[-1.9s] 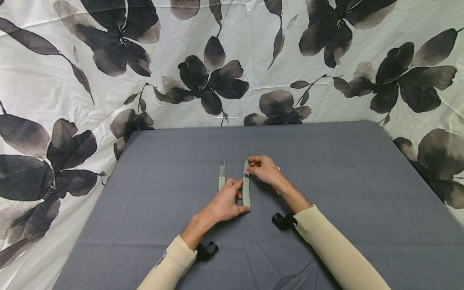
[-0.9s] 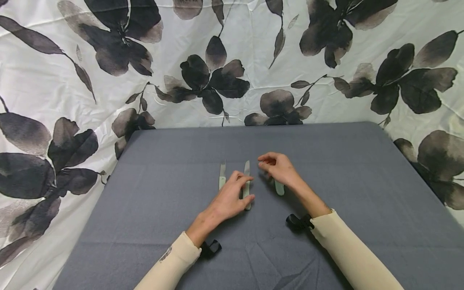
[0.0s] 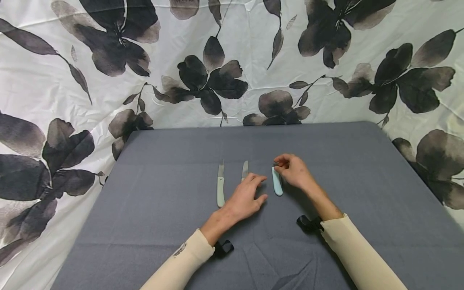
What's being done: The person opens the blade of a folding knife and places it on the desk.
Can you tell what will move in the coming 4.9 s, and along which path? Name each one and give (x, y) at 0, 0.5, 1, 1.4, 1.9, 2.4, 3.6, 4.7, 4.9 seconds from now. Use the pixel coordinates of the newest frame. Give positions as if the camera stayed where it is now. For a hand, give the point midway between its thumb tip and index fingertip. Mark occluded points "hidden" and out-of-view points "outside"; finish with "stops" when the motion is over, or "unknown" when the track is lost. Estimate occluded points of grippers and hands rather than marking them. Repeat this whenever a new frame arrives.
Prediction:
light blue folding knife: (277, 181) (277, 182) (273, 182) (271, 184) (269, 181) (266, 176) (262, 179) (259, 176) (258, 176)
left hand: (273, 187) (276, 188) (277, 189) (277, 189) (277, 185) (272, 181) (267, 175) (262, 174) (262, 174)
right hand: (280, 165) (279, 168) (279, 170) (279, 173) (275, 169) (272, 168) (270, 171) (270, 175) (270, 176)

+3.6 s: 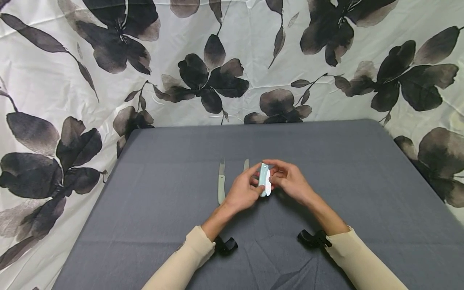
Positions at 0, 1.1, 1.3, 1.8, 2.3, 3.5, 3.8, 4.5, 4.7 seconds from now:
light blue folding knife: (264, 179) (261, 176) (260, 175) (258, 177) (256, 178) (254, 184) (256, 187) (255, 192) (255, 193)
left hand: (269, 174) (264, 173) (264, 173) (262, 177) (260, 181) (258, 188) (258, 191) (257, 195) (256, 197)
right hand: (272, 170) (272, 174) (271, 175) (273, 178) (273, 180) (275, 184) (276, 185) (275, 189) (274, 190)

